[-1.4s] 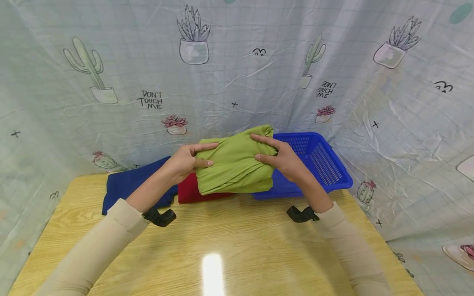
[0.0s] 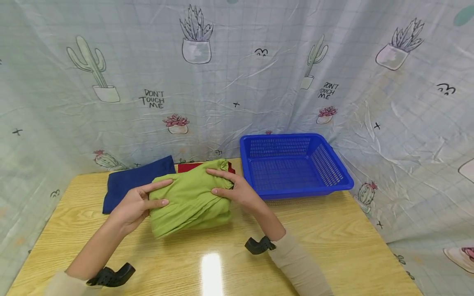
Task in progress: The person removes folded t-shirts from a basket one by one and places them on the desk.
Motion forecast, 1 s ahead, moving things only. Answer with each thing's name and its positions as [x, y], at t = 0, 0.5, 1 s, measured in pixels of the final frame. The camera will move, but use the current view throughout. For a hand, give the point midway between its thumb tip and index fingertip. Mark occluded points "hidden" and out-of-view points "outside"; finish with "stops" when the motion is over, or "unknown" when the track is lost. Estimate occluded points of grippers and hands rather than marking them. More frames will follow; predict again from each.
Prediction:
green folded t-shirt: [190, 201] [169, 220] [163, 232]
left hand: [169, 192] [148, 209] [140, 221]
right hand: [207, 182] [184, 202] [181, 214]

